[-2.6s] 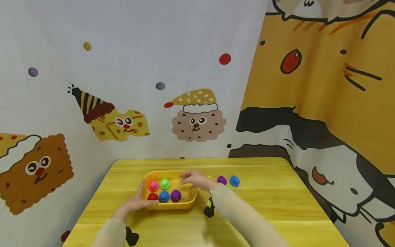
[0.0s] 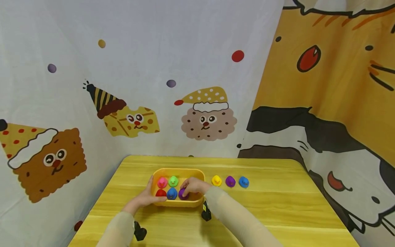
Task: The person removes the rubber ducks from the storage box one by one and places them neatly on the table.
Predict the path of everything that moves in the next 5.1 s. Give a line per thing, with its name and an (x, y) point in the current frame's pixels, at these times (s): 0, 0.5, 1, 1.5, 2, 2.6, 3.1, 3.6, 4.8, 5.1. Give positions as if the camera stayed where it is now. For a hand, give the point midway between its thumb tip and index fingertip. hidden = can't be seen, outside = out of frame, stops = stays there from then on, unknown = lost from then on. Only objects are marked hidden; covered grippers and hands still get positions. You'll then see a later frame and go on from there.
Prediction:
purple rubber duck: (183, 194) (183, 192) (184, 187) (185, 185) (189, 179) (199, 175) (214, 173) (227, 173) (244, 172) (248, 171)
right hand: (182, 193) (182, 192) (184, 187) (185, 185) (189, 179) (200, 174) (215, 173) (227, 173) (246, 171) (249, 171)

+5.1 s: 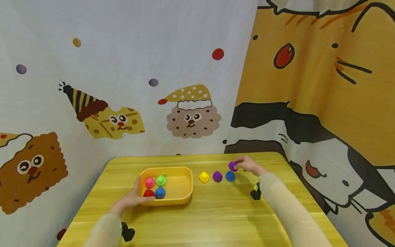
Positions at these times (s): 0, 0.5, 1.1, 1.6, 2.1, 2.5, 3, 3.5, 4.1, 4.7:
purple rubber duck: (233, 166) (240, 167) (243, 171) (244, 175) stops
right hand: (235, 166) (241, 167) (245, 172) (247, 174) (246, 176) (246, 175) (237, 166) (216, 164) (198, 168) (182, 172)

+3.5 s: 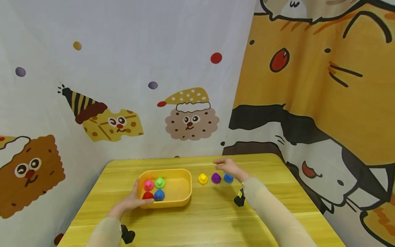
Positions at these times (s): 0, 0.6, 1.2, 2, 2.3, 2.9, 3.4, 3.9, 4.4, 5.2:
blue rubber duck: (159, 196) (159, 196) (159, 196) (159, 196) (159, 196) (159, 196) (159, 196) (159, 196) (160, 191) (166, 188)
right hand: (215, 166) (197, 169) (181, 173) (164, 181) (162, 187) (157, 192) (156, 195) (157, 196) (159, 191) (164, 187)

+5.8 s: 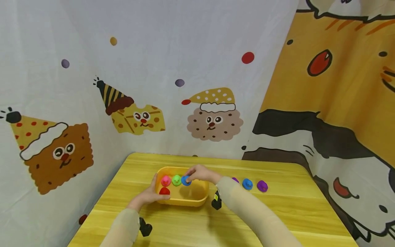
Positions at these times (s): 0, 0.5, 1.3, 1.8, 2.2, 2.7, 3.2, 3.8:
blue rubber duck: (186, 180) (188, 178) (199, 178) (206, 177) (211, 177) (216, 180) (220, 184) (222, 190)
right hand: (185, 180) (187, 177) (199, 177) (206, 176) (211, 176) (217, 178) (221, 183) (222, 188)

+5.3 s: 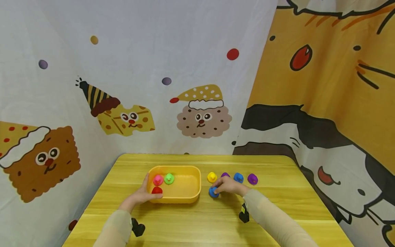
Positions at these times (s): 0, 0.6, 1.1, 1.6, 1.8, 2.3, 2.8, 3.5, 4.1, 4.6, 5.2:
right hand: (213, 191) (213, 191) (213, 182) (197, 172) (190, 169) (178, 169) (172, 174) (168, 178) (168, 181) (167, 180) (169, 178)

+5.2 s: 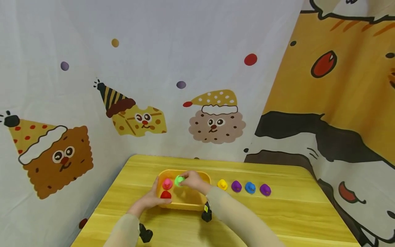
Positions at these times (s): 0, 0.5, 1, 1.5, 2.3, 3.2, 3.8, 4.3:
green rubber duck: (180, 180) (185, 179) (189, 179) (196, 181) (205, 182) (216, 183) (224, 186) (231, 190)
right hand: (179, 183) (184, 180) (189, 180) (196, 182) (205, 182) (216, 182) (225, 187) (233, 191)

